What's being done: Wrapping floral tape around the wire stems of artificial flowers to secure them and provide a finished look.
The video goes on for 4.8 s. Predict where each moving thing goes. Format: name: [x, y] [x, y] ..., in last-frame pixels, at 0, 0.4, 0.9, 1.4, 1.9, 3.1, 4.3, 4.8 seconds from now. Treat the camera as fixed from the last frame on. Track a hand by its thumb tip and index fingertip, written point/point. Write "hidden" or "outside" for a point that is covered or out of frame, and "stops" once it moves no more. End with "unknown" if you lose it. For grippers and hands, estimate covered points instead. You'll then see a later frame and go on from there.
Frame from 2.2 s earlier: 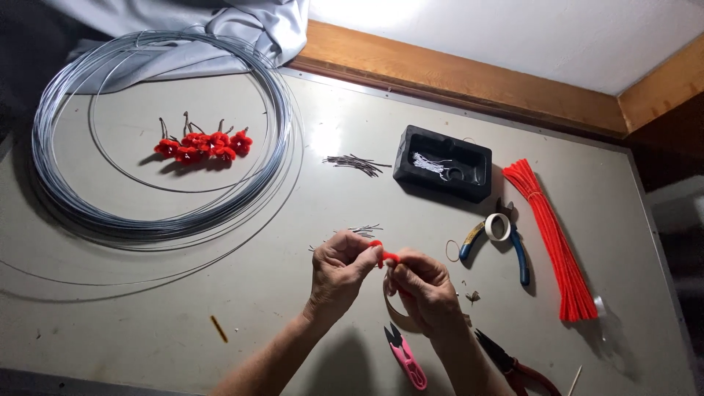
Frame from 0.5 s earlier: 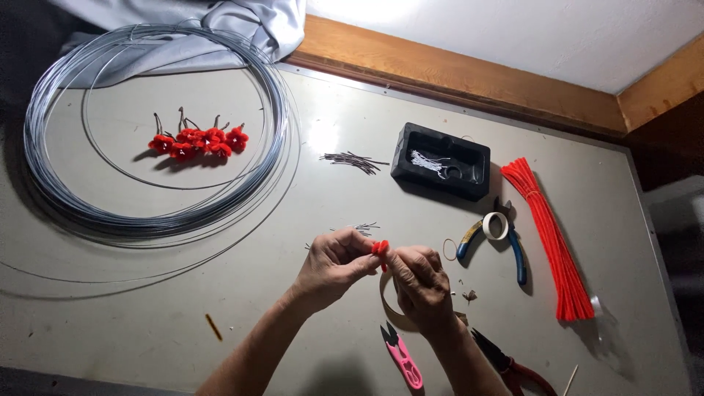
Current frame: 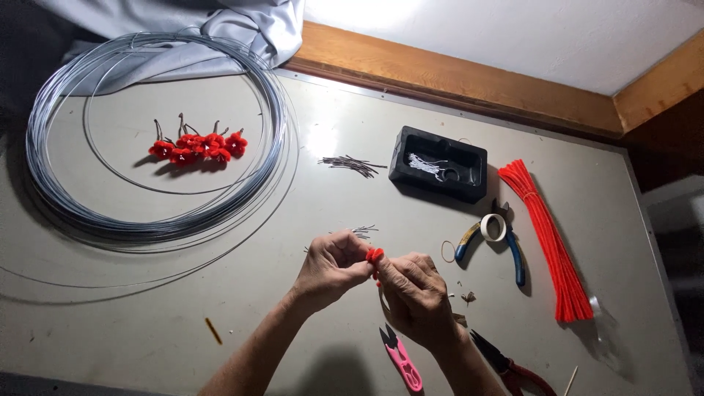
red pipe-cleaner flower: [375, 256] [382, 267] [385, 270] [388, 270] [387, 273] [384, 267] [378, 278] [373, 278]
left hand: [376, 266]/[374, 260] [384, 270]/[376, 268] [383, 258]/[375, 264] [381, 269]/[393, 255] [387, 279]/[389, 267] [384, 273]/[385, 259] [381, 281]/[378, 268] [375, 287]/[382, 238]
right hand: [382, 270]/[377, 255] [390, 270]/[390, 254] [390, 267]/[392, 263] [391, 267]/[392, 263] [393, 268]/[393, 266] [393, 271]/[387, 260] [392, 284]/[387, 274] [385, 280]/[385, 275]

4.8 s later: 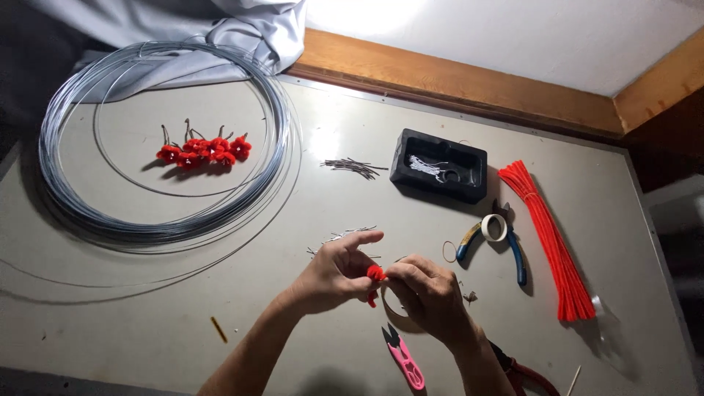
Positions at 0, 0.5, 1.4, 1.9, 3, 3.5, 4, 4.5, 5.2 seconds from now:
red pipe-cleaner flower: [375, 276] [374, 286] [390, 289] [390, 300] [401, 279] [399, 285] [399, 282] [396, 266] [394, 261]
left hand: [377, 285]/[383, 238] [379, 290]/[386, 239] [386, 293]/[399, 243] [389, 298]/[397, 311] [408, 293]/[403, 291] [399, 297]/[393, 307] [392, 297]/[392, 307] [397, 280]/[412, 285] [395, 269]/[399, 263]
right hand: [386, 279]/[386, 273] [386, 286]/[379, 278] [393, 292]/[388, 286] [400, 299]/[396, 289] [403, 288]/[399, 273] [400, 293]/[397, 279] [395, 289]/[398, 281] [404, 279]/[398, 265] [397, 276]/[390, 266]

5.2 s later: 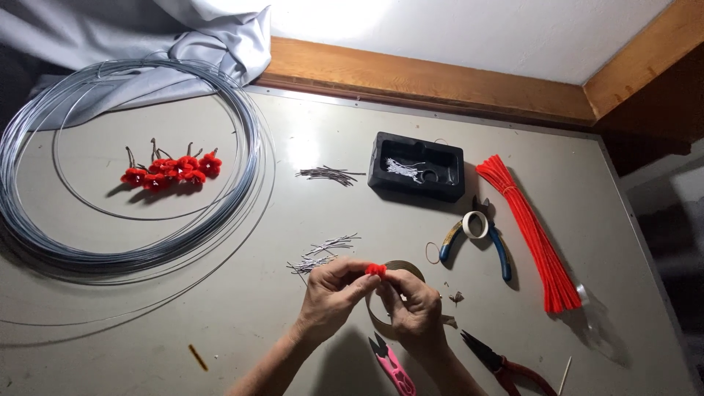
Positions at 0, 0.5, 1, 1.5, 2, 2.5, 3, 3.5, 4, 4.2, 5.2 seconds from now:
red pipe-cleaner flower: [375, 270] [377, 272] [377, 274] [372, 279] [370, 278] [377, 273] [373, 278] [377, 272] [364, 261] [369, 261] [354, 265]
left hand: [377, 278]/[380, 271] [380, 281]/[383, 274] [382, 284]/[382, 278] [381, 287]/[376, 284] [382, 284]/[375, 285] [381, 283]/[379, 280] [384, 286]/[377, 282] [379, 282]/[378, 275] [370, 274]/[372, 269] [371, 273]/[382, 271] [363, 273]/[371, 269]
right hand: [379, 284]/[371, 274] [380, 288]/[372, 280] [376, 290]/[371, 279] [377, 291]/[367, 280] [378, 291]/[368, 281] [380, 286]/[374, 278] [377, 290]/[372, 290] [376, 286]/[370, 278] [371, 288]/[364, 278] [377, 286]/[369, 278] [366, 283]/[362, 300]

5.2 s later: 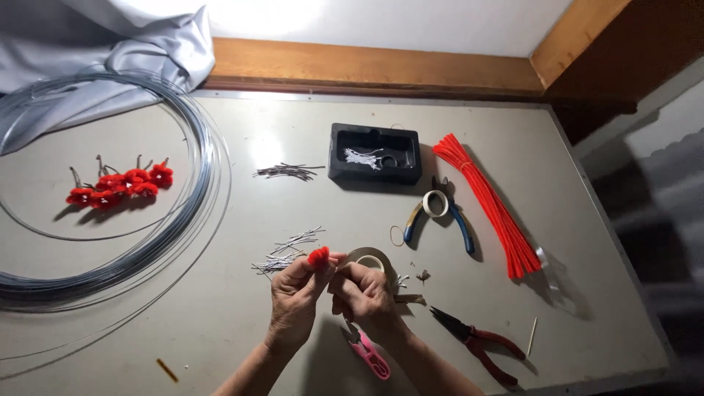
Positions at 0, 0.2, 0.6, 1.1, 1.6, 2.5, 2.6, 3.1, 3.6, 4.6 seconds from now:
red pipe-cleaner flower: [319, 257] [304, 248] [322, 252] [344, 272] [344, 266] [348, 268] [347, 265] [350, 265] [345, 266] [353, 274]
left hand: [328, 265]/[335, 260] [316, 254]/[327, 253] [332, 263]/[343, 266] [348, 285]/[360, 281] [352, 281]/[352, 282] [344, 277]/[350, 284] [345, 275]/[354, 276] [345, 274]/[348, 277] [344, 276]/[349, 283] [353, 284]/[356, 289]
right hand: [333, 274]/[331, 291] [330, 280]/[332, 297] [391, 240]/[389, 240] [353, 278]/[346, 271] [356, 272]/[352, 268] [361, 264]/[350, 268] [360, 265]/[351, 269] [360, 269]/[358, 278] [353, 276]/[344, 275] [360, 272]/[352, 273]

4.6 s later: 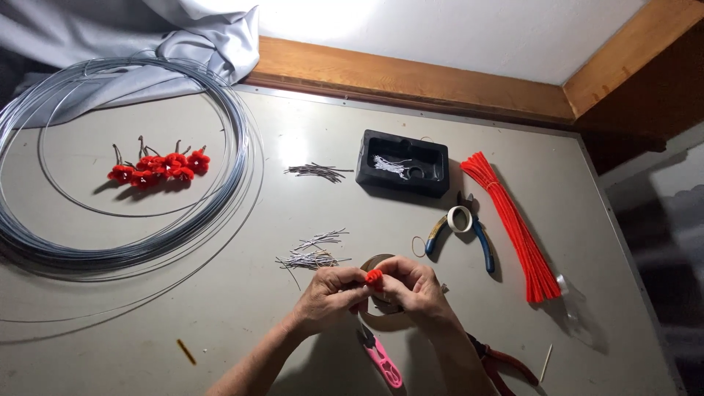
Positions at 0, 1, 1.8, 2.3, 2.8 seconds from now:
left hand: [373, 288]/[376, 293] [364, 293]/[367, 304] [359, 294]/[352, 301] [359, 303]/[357, 308] [360, 306]/[350, 310]
right hand: [380, 277]/[372, 277] [369, 294]/[369, 282] [371, 290]/[368, 285] [364, 289]/[364, 296] [365, 299]/[362, 296]

